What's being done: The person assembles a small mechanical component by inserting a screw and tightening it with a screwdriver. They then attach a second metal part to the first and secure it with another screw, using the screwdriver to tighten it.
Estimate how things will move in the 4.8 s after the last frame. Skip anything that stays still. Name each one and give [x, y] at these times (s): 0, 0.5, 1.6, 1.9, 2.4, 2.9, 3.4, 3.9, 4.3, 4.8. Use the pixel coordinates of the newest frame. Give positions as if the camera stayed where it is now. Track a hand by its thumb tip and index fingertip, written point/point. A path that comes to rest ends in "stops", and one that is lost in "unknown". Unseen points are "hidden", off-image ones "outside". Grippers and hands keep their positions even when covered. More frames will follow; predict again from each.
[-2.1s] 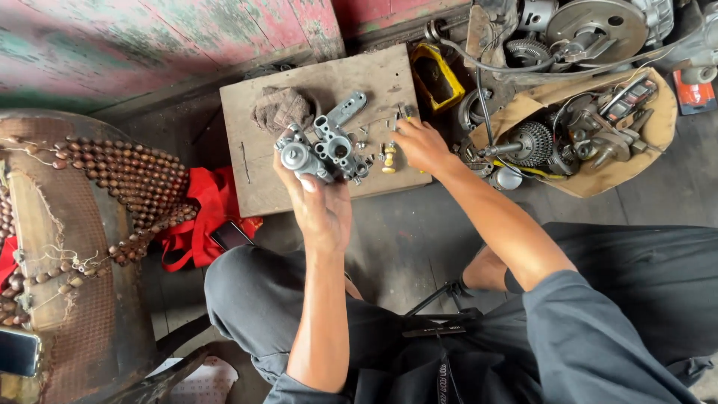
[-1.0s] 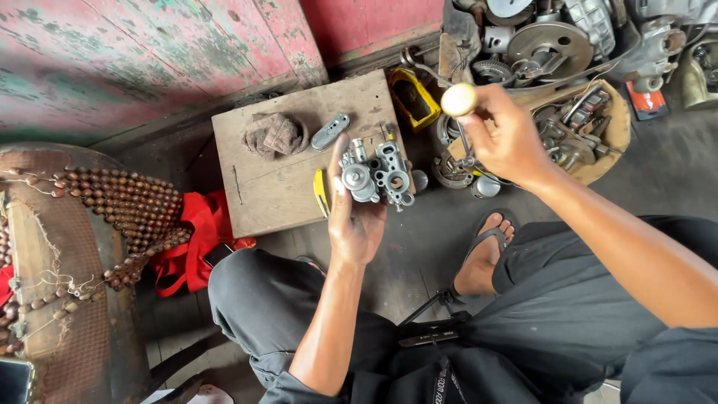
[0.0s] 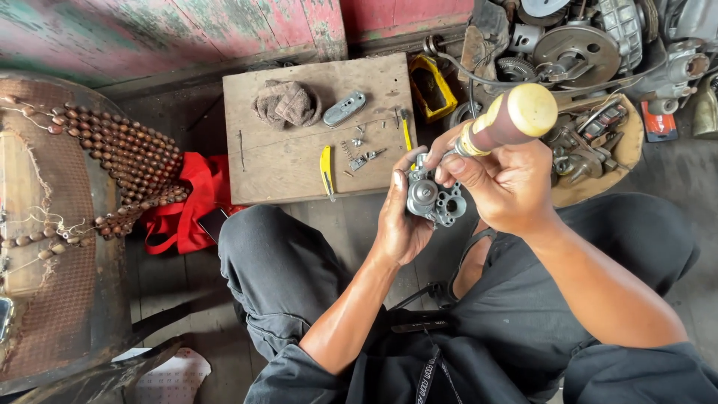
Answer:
screwdriver with yellow and brown handle: [494, 129] [473, 139] [450, 127] [455, 127] [458, 129] [443, 121] [450, 127] [452, 106] [476, 75] [486, 70]
left hand: [396, 172]/[423, 150] [393, 168]/[422, 149] [393, 159]/[419, 136] [393, 168]/[416, 149] [392, 168]/[416, 149] [394, 167]/[418, 149] [394, 168]/[418, 150] [394, 164]/[418, 144] [394, 172]/[414, 150] [397, 179]/[415, 157]
right hand: [449, 157]/[446, 156] [440, 159]/[449, 152] [417, 158]/[416, 142] [415, 155]/[416, 137] [423, 153]/[417, 144] [424, 151]/[416, 143] [421, 152]/[420, 139] [414, 146]/[410, 140] [434, 125]/[429, 122] [446, 118]/[440, 113]

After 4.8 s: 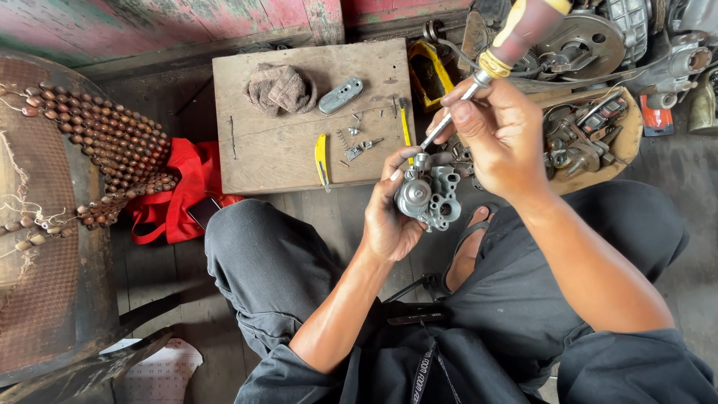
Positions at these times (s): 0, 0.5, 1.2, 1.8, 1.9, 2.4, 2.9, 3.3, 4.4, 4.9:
screwdriver with yellow and brown handle: [500, 58] [477, 80] [494, 91] [507, 106] [501, 113] [472, 124] [455, 134] [446, 119] [441, 120] [441, 122]
left hand: [400, 172]/[418, 150] [388, 161]/[404, 154] [381, 161]/[389, 162] [376, 160]/[393, 139] [375, 158]/[403, 142] [380, 157]/[407, 145] [381, 156]/[410, 145] [384, 155]/[414, 148] stops
right hand: [455, 109]/[448, 104] [433, 114]/[426, 114] [442, 121]/[430, 119] [446, 129]/[439, 130] [441, 137]/[435, 137] [416, 145]/[415, 144] [412, 147]/[413, 144] [413, 140]/[404, 136] [418, 145]/[412, 135] [413, 146]/[409, 140]

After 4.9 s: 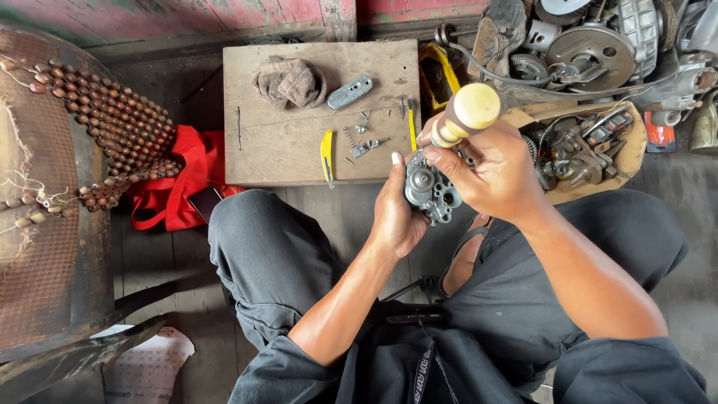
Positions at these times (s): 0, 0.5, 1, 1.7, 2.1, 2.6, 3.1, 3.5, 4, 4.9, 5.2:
grey metal carburetor: [431, 187] [430, 186] [426, 183] [408, 177] [406, 175] stops
screwdriver with yellow and brown handle: [458, 122] [464, 122] [494, 120] [453, 136] [454, 140] [455, 143] [454, 142] [444, 153] [446, 159] [445, 160] [438, 161]
left hand: [397, 155]/[426, 148] [395, 154]/[424, 147] [391, 153]/[420, 147] [378, 148]/[411, 143] [371, 147]/[408, 142] [369, 147]/[409, 144] [370, 149]/[406, 145] [371, 148]/[403, 142] stops
right hand: [429, 145]/[425, 138] [431, 147]/[427, 142] [440, 145]/[434, 140] [419, 168]/[420, 168] [418, 167]/[419, 165] [415, 170]/[418, 167] [415, 168]/[418, 163] [415, 178]/[415, 166] [414, 184]/[412, 167] [420, 182]/[415, 175] [421, 182]/[414, 174]

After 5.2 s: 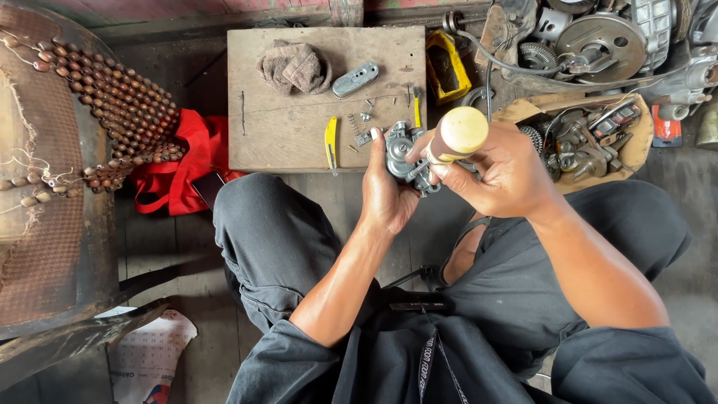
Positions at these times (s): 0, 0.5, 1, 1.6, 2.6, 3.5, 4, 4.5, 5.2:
right hand: [431, 164]/[424, 156] [422, 168]/[420, 159] [422, 171]/[418, 157] [424, 170]/[418, 160] [430, 167]/[420, 162] [415, 173]/[413, 159] [422, 172]/[416, 167] stops

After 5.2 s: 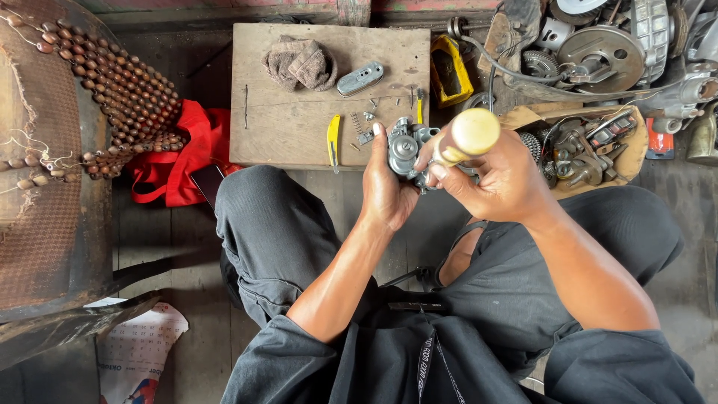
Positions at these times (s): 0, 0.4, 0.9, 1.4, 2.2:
grey metal carburetor: [412, 155] [411, 155] [408, 153] [387, 138] [369, 138]
screwdriver with yellow and brown handle: [459, 144] [473, 150] [473, 154] [469, 165] [450, 185]
left hand: [374, 126]/[412, 123] [374, 125]/[406, 125] [371, 124]/[401, 122] [349, 119]/[366, 104] [349, 122]/[361, 106]
right hand: [435, 165]/[428, 152] [448, 166]/[438, 142] [449, 172]/[430, 140] [455, 174]/[474, 142] [446, 195]/[450, 174]

